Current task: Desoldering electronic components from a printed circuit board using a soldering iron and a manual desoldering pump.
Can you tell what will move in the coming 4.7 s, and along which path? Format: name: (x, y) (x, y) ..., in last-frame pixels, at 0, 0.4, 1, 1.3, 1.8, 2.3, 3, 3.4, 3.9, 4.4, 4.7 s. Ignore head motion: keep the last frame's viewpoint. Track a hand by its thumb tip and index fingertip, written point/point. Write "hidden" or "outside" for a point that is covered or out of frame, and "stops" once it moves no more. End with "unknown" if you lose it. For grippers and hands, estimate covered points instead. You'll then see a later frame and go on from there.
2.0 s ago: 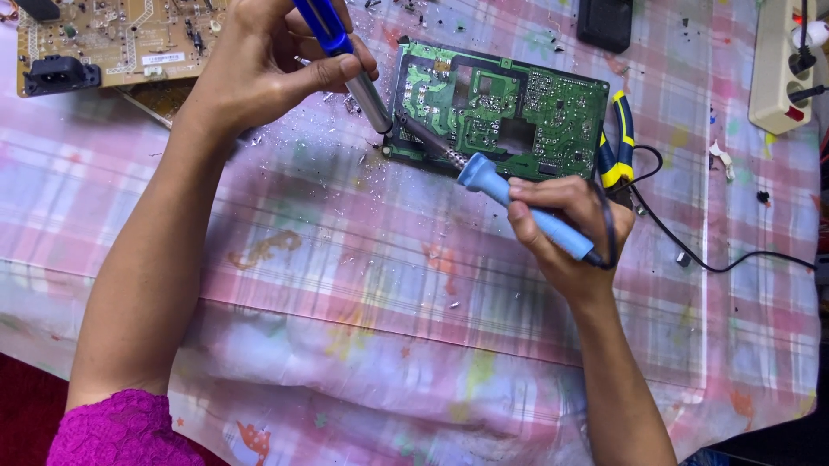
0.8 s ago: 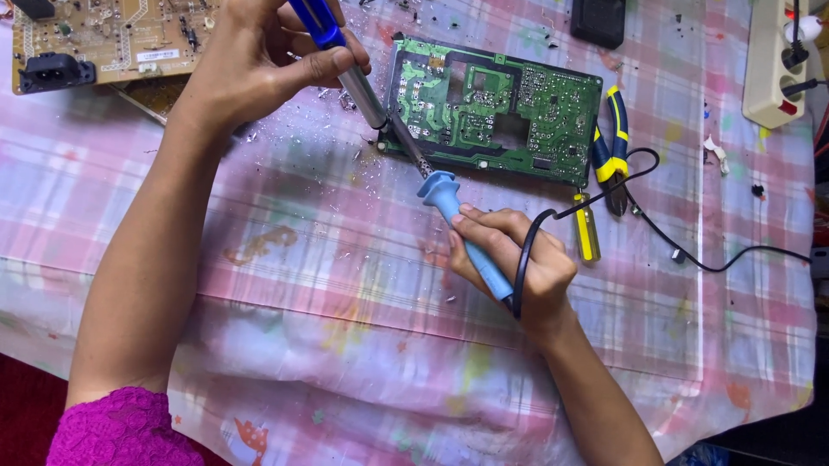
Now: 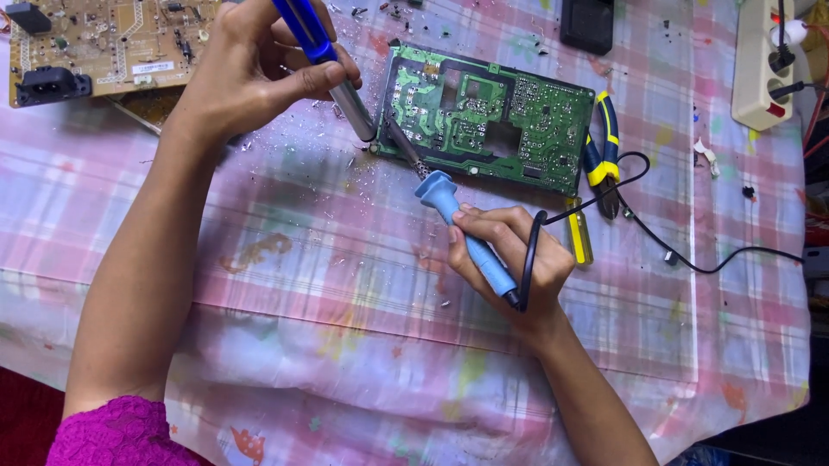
light blue soldering iron: (449, 208) (431, 219) (426, 216) (430, 217) (485, 182) (490, 180) (466, 193) (448, 210) (486, 189) (453, 207) (487, 184)
left hand: (351, 77)/(325, 31) (353, 76)/(325, 35) (350, 73)/(329, 17) (350, 75)/(326, 31) (349, 72)/(325, 33) (351, 74)/(329, 39) (352, 75)/(333, 23) (354, 75)/(334, 26) (357, 78)/(331, 34) (356, 75)/(339, 10) (358, 76)/(335, 32)
right hand: (456, 225)/(463, 223) (428, 242)/(435, 232) (425, 246)/(428, 234) (428, 246)/(433, 232) (497, 200)/(502, 182) (511, 192)/(510, 183) (476, 211)/(483, 205) (454, 238)/(454, 226) (506, 198)/(503, 192) (458, 228)/(460, 223) (511, 193)/(506, 183)

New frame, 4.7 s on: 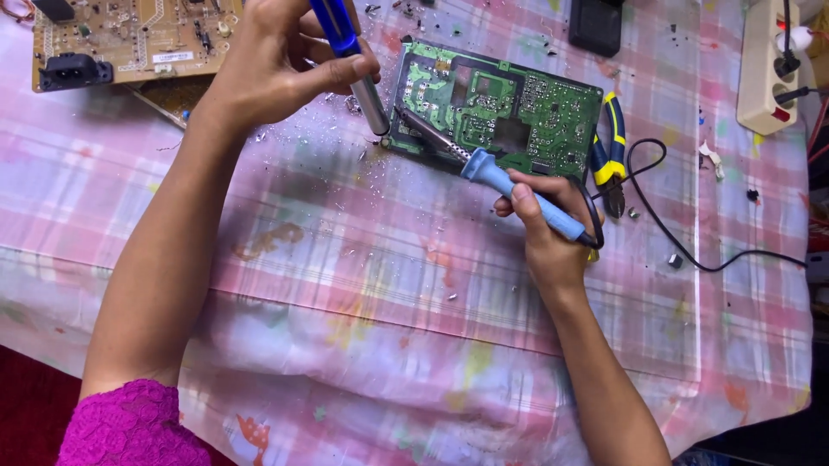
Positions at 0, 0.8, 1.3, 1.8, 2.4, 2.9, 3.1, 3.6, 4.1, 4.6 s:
light blue soldering iron: (496, 177) (497, 177) (464, 199) (503, 174) (498, 160) (475, 53) (473, 46) (496, 50) (518, 54) (519, 86)
left hand: (374, 67)/(352, 23) (370, 68)/(354, 1) (374, 71)/(356, 40) (370, 65)/(347, 35) (366, 68)/(347, 24) (366, 69)/(350, 8) (369, 69)/(360, 38) (365, 70)/(352, 14) (366, 69)/(350, 27) (373, 71)/(356, 30)
right hand: (520, 186)/(515, 177) (522, 186)/(517, 180) (469, 220)/(471, 213) (526, 184)/(522, 176) (521, 161)/(518, 159) (478, 22)/(474, 41) (473, 31)/(470, 32) (497, 22)/(509, 36) (513, 28)/(513, 40) (528, 59)/(527, 75)

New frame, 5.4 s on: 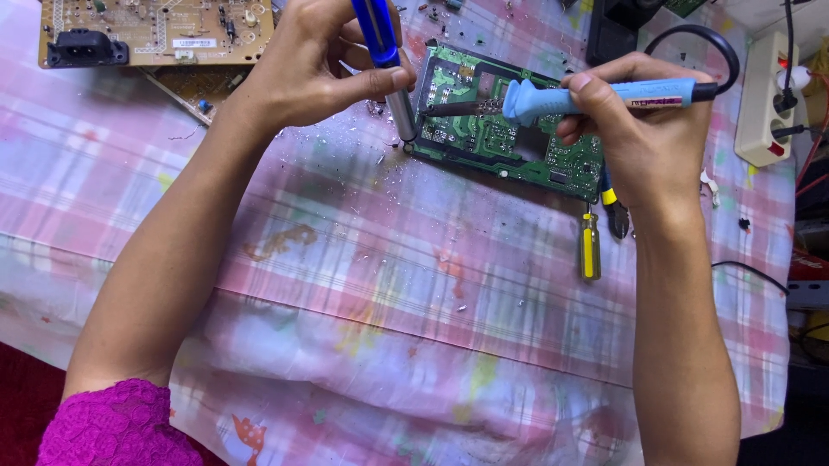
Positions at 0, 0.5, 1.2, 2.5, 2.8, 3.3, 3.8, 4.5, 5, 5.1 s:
light blue soldering iron: (554, 101) (551, 101) (548, 98) (503, 55) (511, 53) (545, 70) (579, 160) (549, 184) (527, 188) (525, 188)
blue and silver desoldering pump: (386, 57) (386, 56) (387, 59) (381, 55) (384, 57) (378, 56) (375, 45) (372, 47) (377, 54) (378, 52)
green circuit board: (514, 122) (514, 122) (514, 122) (514, 91) (519, 115) (513, 122) stops
left hand: (412, 76)/(398, 31) (411, 74)/(396, 34) (412, 76)/(397, 37) (401, 79)/(395, 19) (404, 82)/(400, 8) (402, 76)/(387, 32) (404, 60)/(383, 14) (399, 62)/(384, 45) (401, 73)/(384, 37) (404, 73)/(389, 51)
right hand: (569, 69)/(566, 86) (568, 68)/(564, 85) (561, 69)/(562, 84) (499, 37)/(510, 38) (509, 38)/(516, 39) (550, 38)/(553, 58) (610, 162)/(609, 164) (580, 194)/(574, 185) (556, 197)/(548, 187) (557, 199)/(547, 187)

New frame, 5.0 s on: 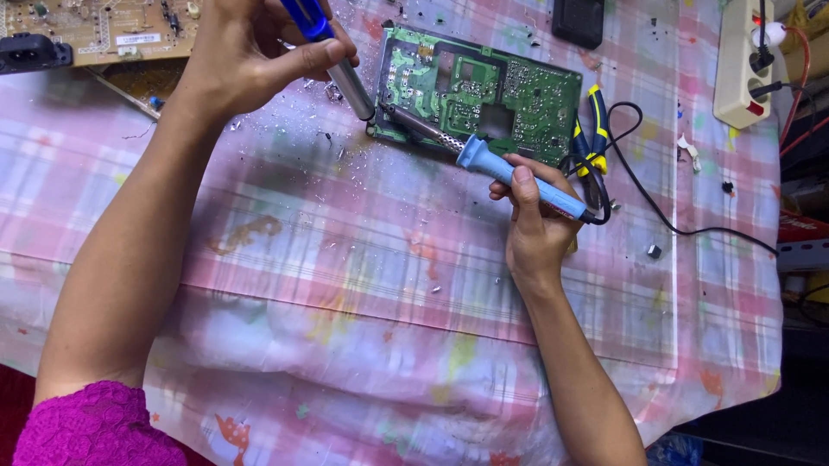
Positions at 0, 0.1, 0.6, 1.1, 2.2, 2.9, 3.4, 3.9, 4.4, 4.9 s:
light blue soldering iron: (492, 164) (490, 165) (491, 169) (507, 165) (497, 169) (463, 200) (457, 204) (444, 214) (447, 213) (456, 206)
left hand: (346, 53)/(325, 17) (350, 53)/(333, 31) (352, 52)/(328, 37) (348, 52)/(325, 27) (351, 52)/(326, 36) (351, 52)/(332, 26) (351, 52)/(329, 31) (350, 50)/(336, 32) (352, 56)/(328, 7) (354, 53)/(332, 13)
right hand: (521, 171)/(514, 162) (522, 172)/(513, 162) (523, 175)/(514, 169) (542, 171)/(534, 165) (530, 177)/(521, 168) (469, 211)/(471, 210) (465, 218)/(468, 213) (442, 244)/(444, 230) (444, 241)/(449, 223) (463, 222)/(465, 215)

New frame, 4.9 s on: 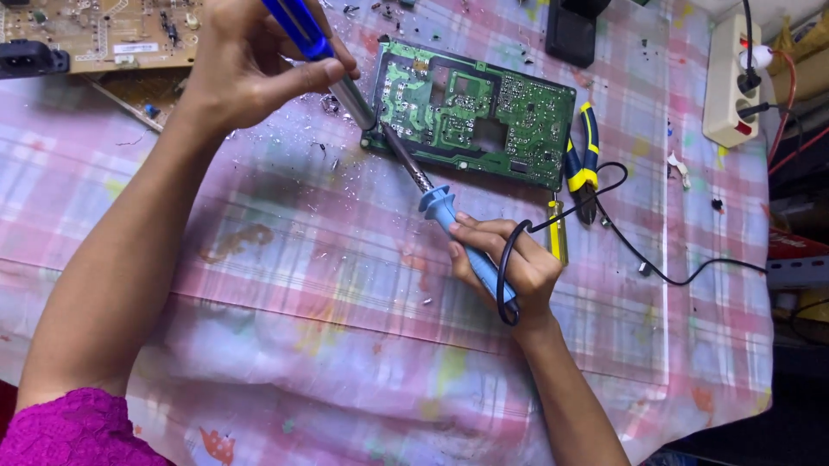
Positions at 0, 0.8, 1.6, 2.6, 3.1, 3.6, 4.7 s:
light blue soldering iron: (447, 220) (456, 217) (478, 205) (557, 107) (532, 147) (496, 165) (479, 183)
right hand: (454, 236)/(456, 230) (463, 235)/(465, 230) (502, 209)/(497, 213) (602, 103)/(592, 108) (563, 140)/(565, 143) (519, 165)/(519, 163) (499, 188)/(507, 190)

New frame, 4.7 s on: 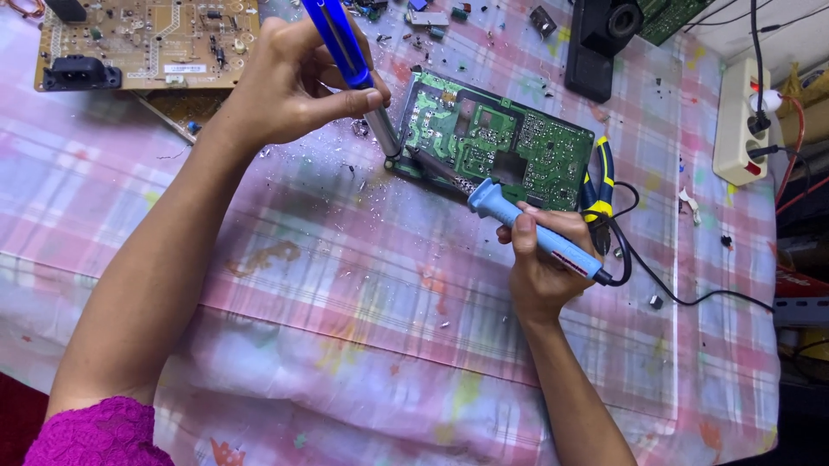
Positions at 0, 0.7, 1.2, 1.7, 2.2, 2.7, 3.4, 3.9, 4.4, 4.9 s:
light blue soldering iron: (504, 210) (468, 236) (453, 245) (474, 234) (445, 249) (475, 237) (478, 224) (488, 228) (476, 233) (455, 245)
right hand: (524, 216)/(530, 218) (465, 252)/(475, 251) (448, 272)/(454, 266) (473, 248)/(485, 249) (445, 281)/(445, 268) (476, 253)/(492, 253) (472, 242)/(483, 242) (492, 238)/(503, 237) (474, 252)/(484, 249) (454, 280)/(452, 269)

